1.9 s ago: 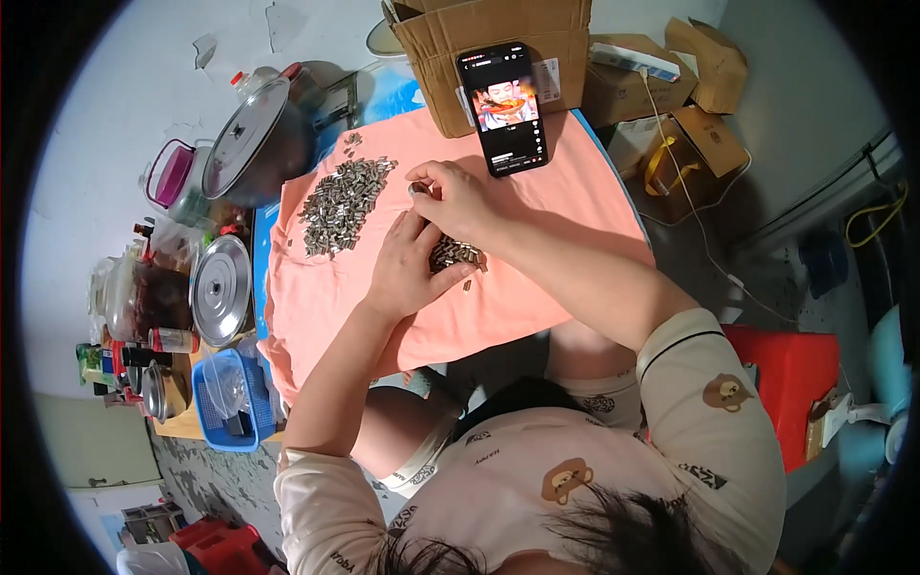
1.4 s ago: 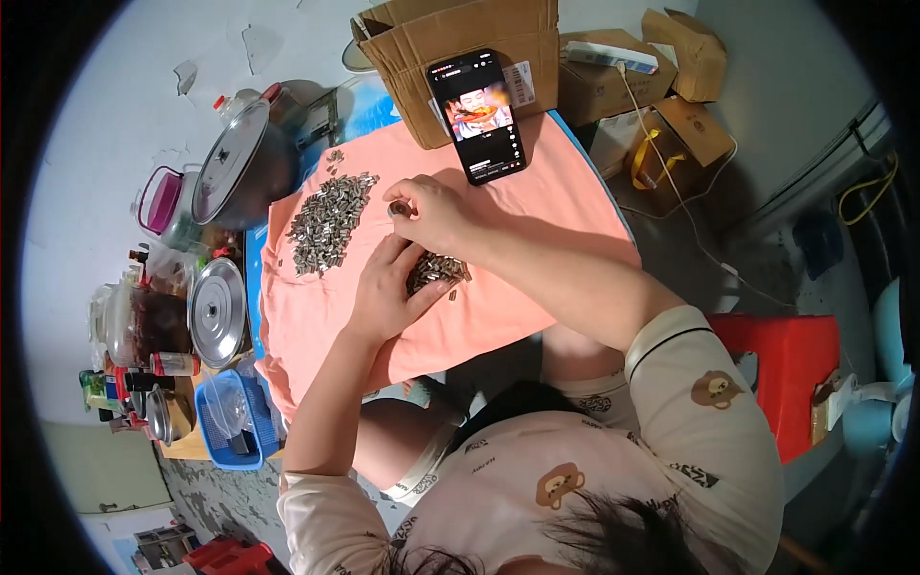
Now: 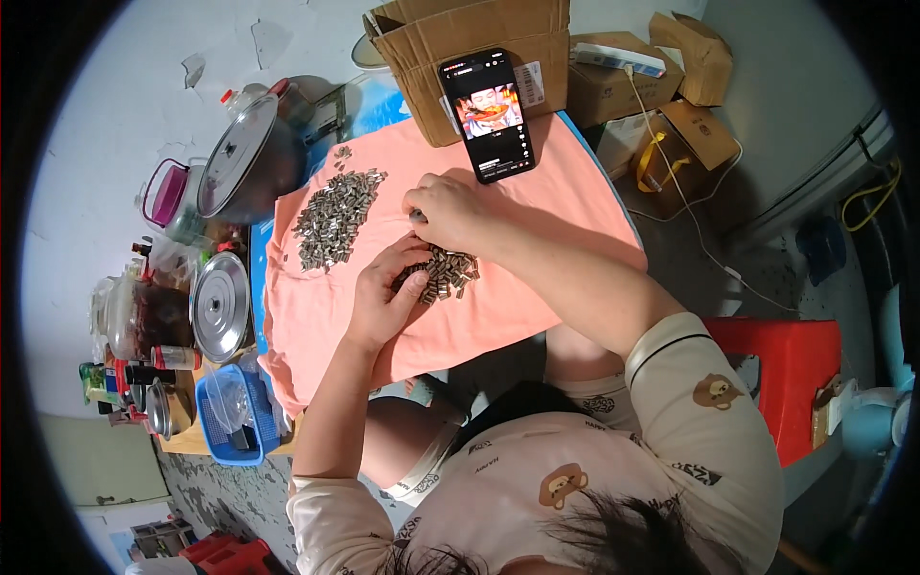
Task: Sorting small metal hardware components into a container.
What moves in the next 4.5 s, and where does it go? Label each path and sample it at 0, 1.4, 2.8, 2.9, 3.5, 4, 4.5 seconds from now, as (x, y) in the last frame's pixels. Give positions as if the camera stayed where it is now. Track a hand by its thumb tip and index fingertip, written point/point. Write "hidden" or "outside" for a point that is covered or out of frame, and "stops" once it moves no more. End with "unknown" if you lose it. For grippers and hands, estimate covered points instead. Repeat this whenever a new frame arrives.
round metal ring gauge: (417, 216) (417, 211) (381, 237) (378, 242) (369, 257) stops
left hand: (425, 275)/(427, 256) (401, 259)/(414, 248) (356, 232)/(383, 224) (352, 236)/(377, 224) (366, 265)/(368, 242) (371, 261)/(374, 237) (373, 264)/(376, 240)
right hand: (417, 223)/(414, 212) (413, 218)/(408, 199) (388, 250)/(369, 213) (384, 250)/(366, 214) (397, 210)/(394, 205) (380, 212)/(379, 208) (390, 210)/(388, 207)

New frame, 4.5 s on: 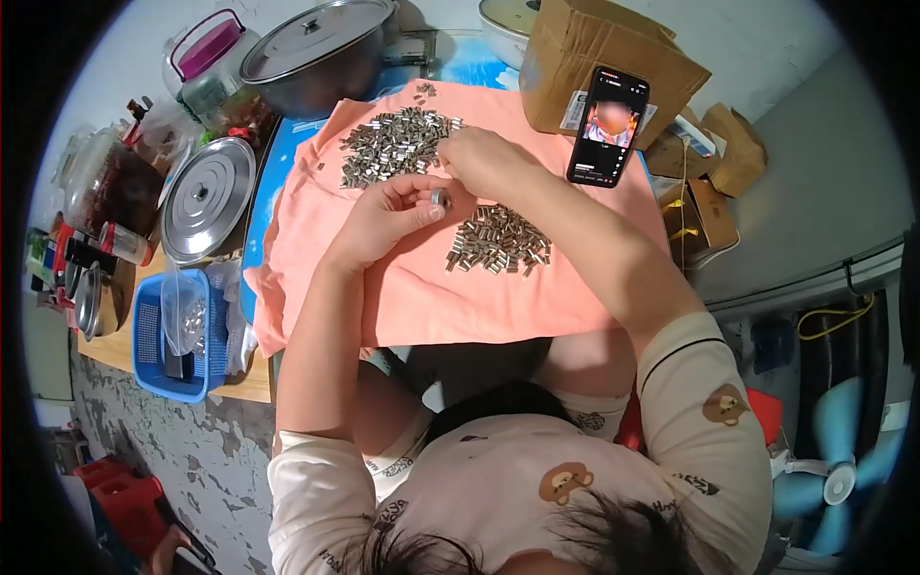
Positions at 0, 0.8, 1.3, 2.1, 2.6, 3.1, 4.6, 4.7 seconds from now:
left hand: (440, 209)/(448, 186) (444, 210)/(449, 184) (449, 220)/(456, 193) (430, 209)/(434, 180) (426, 210)/(431, 181) (429, 214)/(435, 185) (431, 201)/(434, 174) (431, 201)/(433, 174)
right hand: (456, 165)/(453, 161) (456, 202)/(453, 196) (459, 206)/(463, 202) (449, 175)/(458, 174) (447, 200)/(446, 197) (444, 202)/(445, 198) (450, 179)/(453, 172) (449, 182)/(451, 176)

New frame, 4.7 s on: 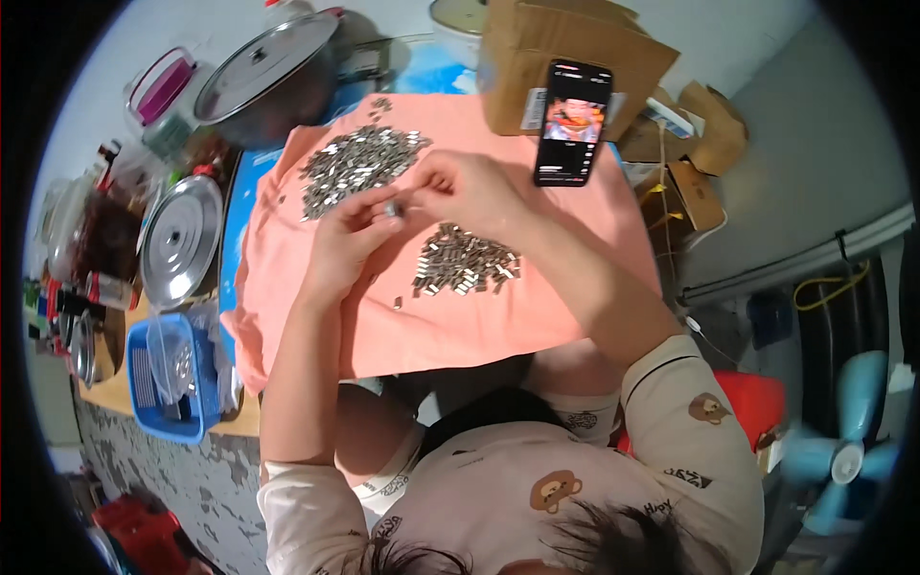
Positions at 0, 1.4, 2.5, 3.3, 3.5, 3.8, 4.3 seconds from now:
round metal ring gauge: (394, 210) (429, 241) (391, 213) (401, 223) (420, 226) (415, 221) (396, 208)
left hand: (397, 223)/(398, 195) (427, 257)/(435, 231) (393, 225)/(396, 195) (406, 238)/(409, 205) (417, 242)/(423, 212) (411, 239)/(416, 207) (397, 224)/(398, 194)
right hand: (415, 201)/(416, 194) (430, 173)/(430, 170) (412, 215)/(413, 209) (415, 225)/(425, 216) (429, 188)/(432, 185) (415, 169)/(410, 163) (415, 202)/(416, 198)

